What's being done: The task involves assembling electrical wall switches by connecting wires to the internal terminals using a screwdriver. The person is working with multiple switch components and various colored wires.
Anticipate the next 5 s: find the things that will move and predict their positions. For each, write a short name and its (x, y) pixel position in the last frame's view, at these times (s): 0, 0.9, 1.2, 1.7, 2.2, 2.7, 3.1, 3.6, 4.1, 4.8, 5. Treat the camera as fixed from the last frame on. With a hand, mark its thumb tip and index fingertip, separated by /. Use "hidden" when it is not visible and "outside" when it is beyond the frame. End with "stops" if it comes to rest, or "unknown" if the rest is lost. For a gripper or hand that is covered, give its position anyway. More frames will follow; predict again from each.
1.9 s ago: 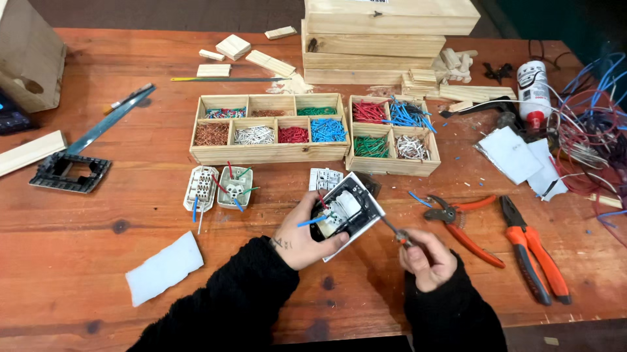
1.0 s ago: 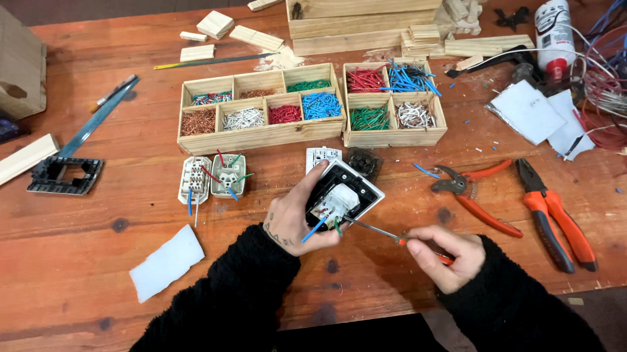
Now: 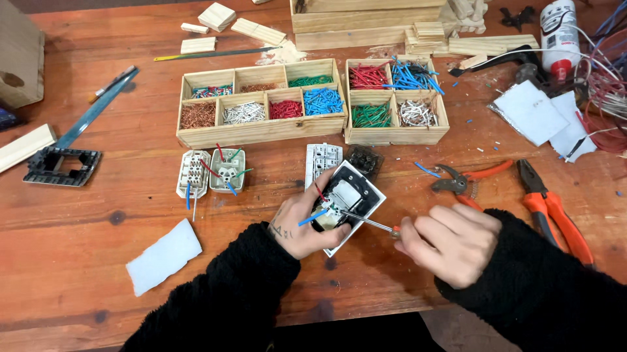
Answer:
black and white wall switch plate: (347, 202) (348, 200) (342, 198) (335, 187) (338, 195) (340, 192) (346, 199) (340, 196) (345, 197) (344, 197) (342, 191)
orange-handled screwdriver: (394, 231) (408, 234) (396, 241) (391, 222) (391, 230) (400, 236) (400, 246) (389, 233) (399, 242) (394, 235) (398, 229)
short green wire: (338, 208) (342, 230) (330, 221) hidden hidden hidden (335, 219) (334, 225) (334, 230) (333, 218) (333, 215)
short red wire: (319, 192) (323, 214) (313, 205) (301, 187) (306, 194) (307, 199) (319, 204) (310, 191) (321, 213) (314, 192) (315, 197)
short blue wire: (312, 217) (316, 230) (305, 227) (301, 212) (302, 219) (304, 222) (309, 225) (305, 215) (311, 229) (307, 215) (307, 218)
left hand: (344, 229)/(337, 165) (350, 229)/(334, 161) (341, 231)/(326, 159) (338, 217)/(320, 154) (339, 224)/(322, 158) (340, 226)/(324, 156) (343, 235)/(332, 161) (341, 226)/(331, 162) (343, 232)/(326, 161) (339, 226)/(334, 161) (339, 225)/(329, 157)
right hand: (393, 237)/(407, 226) (426, 224)/(399, 252) (398, 255)/(402, 230) (425, 224)/(403, 211) (394, 234)/(401, 216) (416, 253)/(401, 223) (412, 250)/(392, 261) (394, 245)/(398, 221) (410, 245)/(395, 267) (397, 265)/(393, 234) (425, 235)/(397, 212)

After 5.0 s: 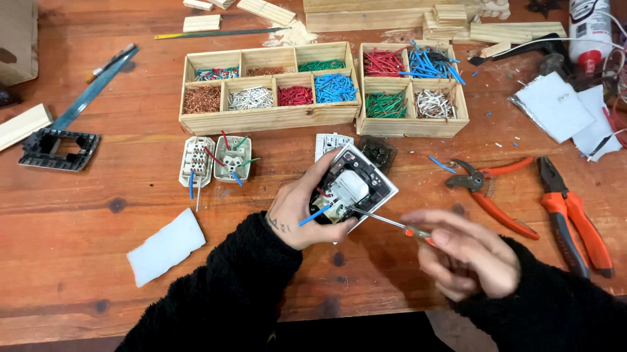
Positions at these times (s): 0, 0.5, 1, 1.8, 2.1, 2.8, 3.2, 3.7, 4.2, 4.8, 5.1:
black and white wall switch plate: (353, 188) (352, 193) (356, 200) (346, 182) (349, 187) (364, 220) (362, 201) (362, 195) (369, 209) (346, 185) (335, 171)
orange-handled screwdriver: (410, 231) (404, 238) (454, 210) (398, 220) (387, 231) (461, 180) (461, 183) (491, 189) (530, 170) (457, 143) (397, 181)
short green wire: (341, 212) (340, 204) (351, 206) (351, 196) (371, 188) (413, 169) (412, 176) (438, 172) (476, 135) (404, 131) hidden
short red wire: (323, 194) (321, 187) (336, 189) (341, 193) (348, 199) (361, 210) (354, 206) (349, 210) (358, 212) (329, 181) (320, 174)
short blue wire: (315, 215) (315, 212) (324, 212) (332, 216) (340, 221) (349, 233) (342, 229) (337, 231) (348, 234) (328, 206) (322, 198)
left hand: (348, 224)/(340, 150) (347, 224)/(340, 154) (355, 234)/(351, 167) (351, 220)/(328, 152) (357, 230)/(332, 156) (366, 252)/(360, 188) (363, 237)/(348, 167) (363, 232)/(340, 161) (368, 242)/(355, 173) (361, 217)/(330, 163) (355, 196)/(309, 143)
right hand: (441, 238)/(411, 212) (411, 254)/(406, 224) (443, 190)/(450, 194) (359, 204)/(352, 198) (355, 206)/(350, 200) (425, 169)/(418, 172) (424, 171)/(410, 175) (452, 173)/(439, 168) (487, 136)/(483, 135) (421, 131)/(413, 127) (365, 177)/(359, 161)

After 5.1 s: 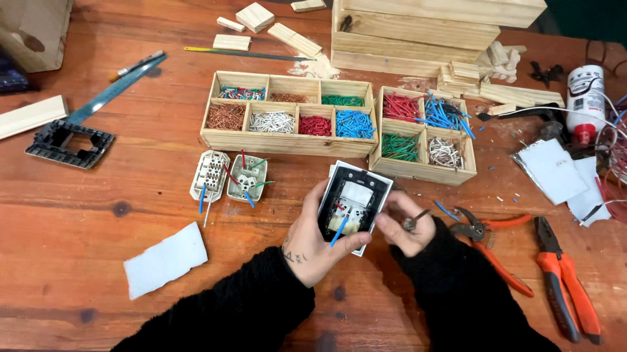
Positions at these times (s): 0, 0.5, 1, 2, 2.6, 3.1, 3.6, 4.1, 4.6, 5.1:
black and white wall switch plate: (353, 205) (369, 225) (376, 279) (309, 183) (316, 190) stops
orange-handled screwdriver: (410, 223) (428, 214) (408, 232) (406, 211) (390, 213) (392, 216) (392, 214) (394, 207) (395, 212) (389, 211)
short red wire: (340, 207) (360, 249) (380, 290) (310, 183) (319, 190) (328, 203) (326, 202) (332, 205) (336, 206) (327, 201)
short blue wire: (339, 231) (399, 250) (406, 281) (295, 160) (306, 167) (314, 175) (312, 173) (316, 177) (320, 177) (313, 173)
left hand: (375, 235)/(331, 175) (336, 224)/(349, 194) (369, 260)/(361, 253) (306, 179)/(302, 160) (312, 186)/(312, 165) (322, 194)/(311, 159) (321, 193)/(310, 160) (322, 194)/(310, 160) (326, 195)/(315, 163) (322, 191)/(311, 159)
right hand: (380, 215)/(375, 198) (392, 200)/(387, 187) (370, 244)/(363, 232) (409, 212)/(414, 198) (418, 221)/(419, 204) (415, 223)/(416, 207) (420, 229)/(414, 208) (414, 215)/(416, 204) (424, 214)/(421, 203) (411, 226)/(416, 207)

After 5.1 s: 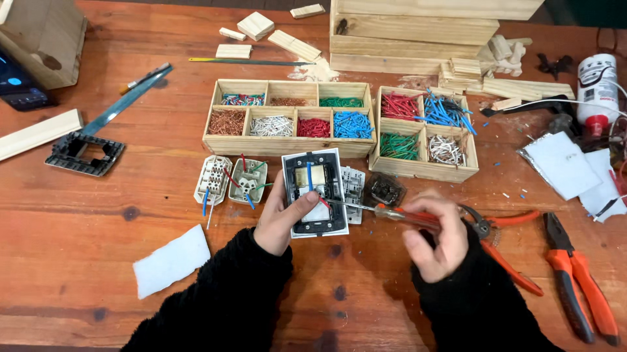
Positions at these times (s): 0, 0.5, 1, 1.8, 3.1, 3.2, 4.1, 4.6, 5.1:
black and white wall switch plate: (315, 193) (310, 188) (320, 197) (316, 194) (315, 186) (316, 187) (326, 201) (319, 198) (320, 208)
orange-handled screwdriver: (384, 211) (379, 222) (386, 216) (376, 225) (426, 255) (431, 247) (440, 108) (386, 214) (392, 228)
short red wire: (324, 202) (323, 202) (335, 208) (329, 204) (371, 228) (374, 217) (417, 101) hidden hidden
short blue wire: (310, 176) (306, 176) (322, 182) (317, 176) (339, 188) (338, 188) (332, 177) (321, 182) (320, 201)
left hand: (318, 193)/(308, 162) (313, 192)/(302, 160) (328, 202)/(317, 172) (320, 196)/(313, 168) (336, 200)/(307, 175) (335, 200)/(308, 175) (333, 198)/(325, 173) (312, 192)/(312, 165) (306, 204)/(317, 180)
right hand: (406, 226)/(411, 207) (387, 239)/(389, 206) (398, 224)/(388, 214) (382, 235)/(379, 228) (380, 233)/(378, 242) (387, 225)/(384, 231) (424, 118)/(440, 104) (386, 224)/(388, 200) (388, 234)/(389, 217)

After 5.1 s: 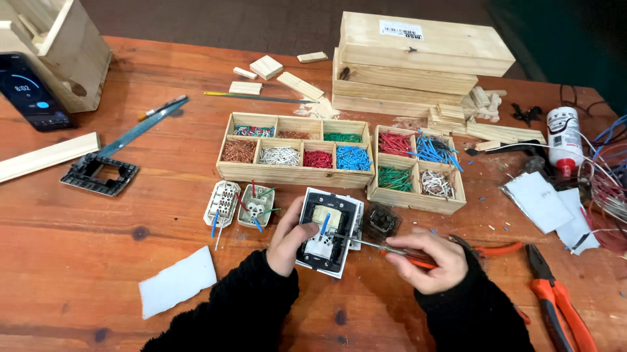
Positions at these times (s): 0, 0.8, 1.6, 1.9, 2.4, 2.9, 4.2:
black and white wall switch plate: (325, 231) (329, 229) (326, 230) (330, 236) (329, 234) (331, 239) (334, 241)
orange-handled screwdriver: (392, 250) (383, 235) (382, 230) (386, 231) (384, 233) (387, 237) (390, 239)
short blue wire: (325, 224) (338, 214) (334, 210) (340, 215) (338, 214) (341, 219) (345, 224)
left hand: (313, 226)/(323, 204) (324, 221)/(324, 204) (321, 215)/(321, 200) (327, 219)/(327, 209) (324, 218)/(325, 210) (328, 221)/(330, 211) (332, 226)/(335, 213)
right hand: (388, 256)/(389, 240) (382, 249)/(385, 233) (408, 232)/(399, 224) (416, 227)/(405, 225) (406, 242)/(409, 227) (414, 244)/(411, 229) (425, 232)/(420, 222)

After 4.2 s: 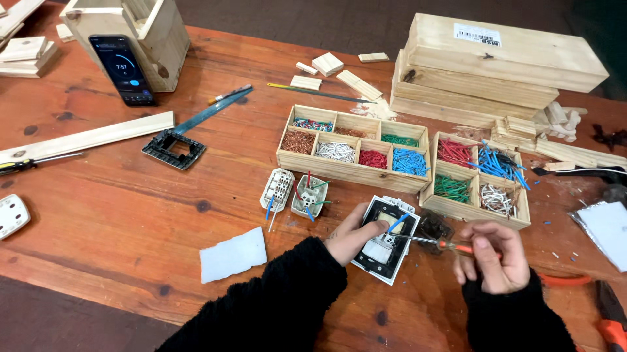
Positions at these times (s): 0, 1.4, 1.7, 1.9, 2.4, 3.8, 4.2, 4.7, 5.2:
black and white wall switch plate: (384, 239) (382, 231) (387, 228) (402, 241) (387, 220) (403, 277) (401, 290) (353, 241) (348, 206)
orange-handled screwdriver: (443, 244) (471, 237) (491, 286) (460, 267) (465, 280) (441, 256) (464, 302) (392, 264) (377, 258)
short blue wire: (397, 223) (393, 214) (406, 224) (426, 263) (427, 258) hidden hidden hidden hidden
left hand: (385, 222)/(387, 211) (381, 216)/(381, 206) (390, 224)/(383, 201) (408, 258)/(393, 218) (398, 242)/(380, 203) (414, 287)/(419, 246) (404, 275)/(404, 240) (354, 192)/(352, 189) (355, 243)/(363, 227)
right hand: (483, 243)/(479, 232) (512, 248)/(508, 220) (516, 252)/(509, 235) (438, 261)/(437, 240) (437, 265)/(433, 255) (417, 261)/(415, 239) (433, 306)/(426, 274) (373, 258)/(373, 250) (363, 258)/(366, 224)

